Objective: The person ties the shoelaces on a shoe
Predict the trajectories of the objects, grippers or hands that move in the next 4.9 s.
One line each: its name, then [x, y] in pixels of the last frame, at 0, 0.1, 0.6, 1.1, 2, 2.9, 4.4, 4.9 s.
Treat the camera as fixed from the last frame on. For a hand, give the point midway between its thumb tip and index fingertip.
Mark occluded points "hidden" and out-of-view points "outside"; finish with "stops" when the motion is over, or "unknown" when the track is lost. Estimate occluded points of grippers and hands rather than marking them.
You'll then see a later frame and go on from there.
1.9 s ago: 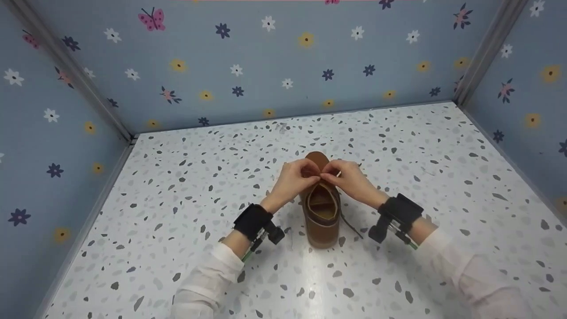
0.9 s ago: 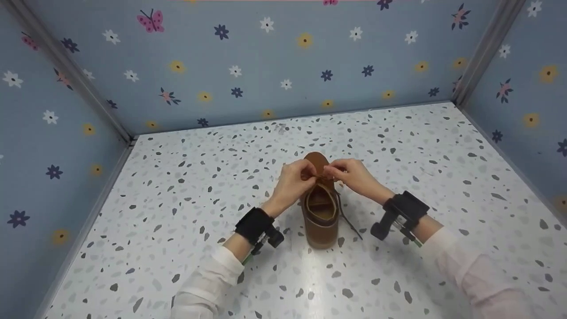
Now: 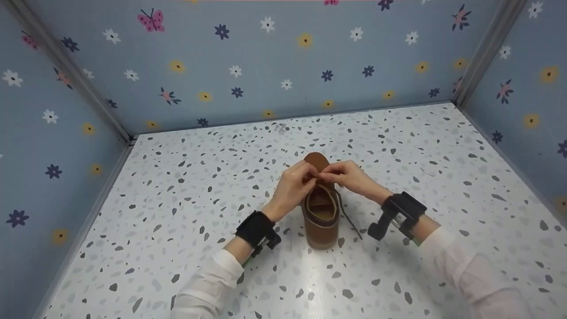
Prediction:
left hand: [309, 173] [309, 173] [308, 172] [308, 172] [304, 174] [298, 176] [294, 186] [285, 187]
right hand: [314, 173] [314, 174] [314, 173] [317, 167] [319, 169] [320, 168] [328, 167] [330, 167]

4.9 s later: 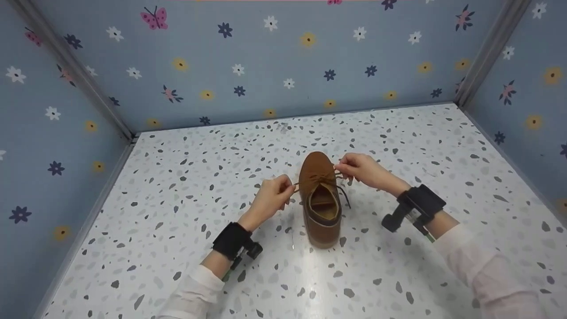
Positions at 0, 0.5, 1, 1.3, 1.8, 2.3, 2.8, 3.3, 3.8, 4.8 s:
left hand: [287, 186] [298, 182] [297, 186] [296, 190] [291, 192] [287, 194] stops

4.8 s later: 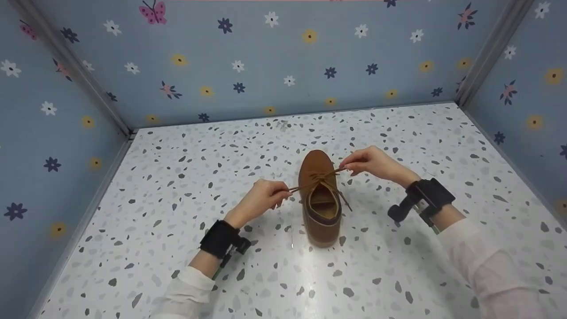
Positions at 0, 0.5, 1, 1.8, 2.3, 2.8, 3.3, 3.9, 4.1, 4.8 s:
right hand: [338, 163] [338, 165] [339, 168] [339, 168] [341, 167] [344, 165] [347, 165] stops

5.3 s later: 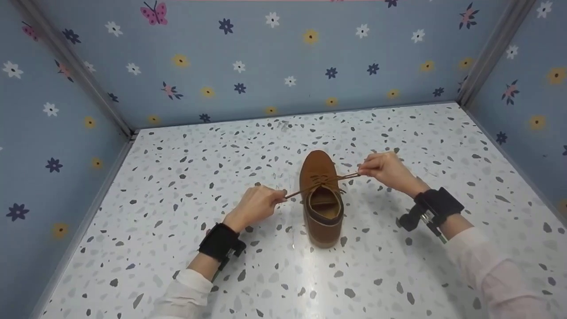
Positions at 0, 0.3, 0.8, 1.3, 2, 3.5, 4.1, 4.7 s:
left hand: [277, 197] [278, 199] [280, 199] [279, 192] [283, 188] [302, 173] [310, 176] unknown
right hand: [352, 169] [351, 170] [352, 170] [352, 169] [338, 160] [316, 176] [316, 176] unknown

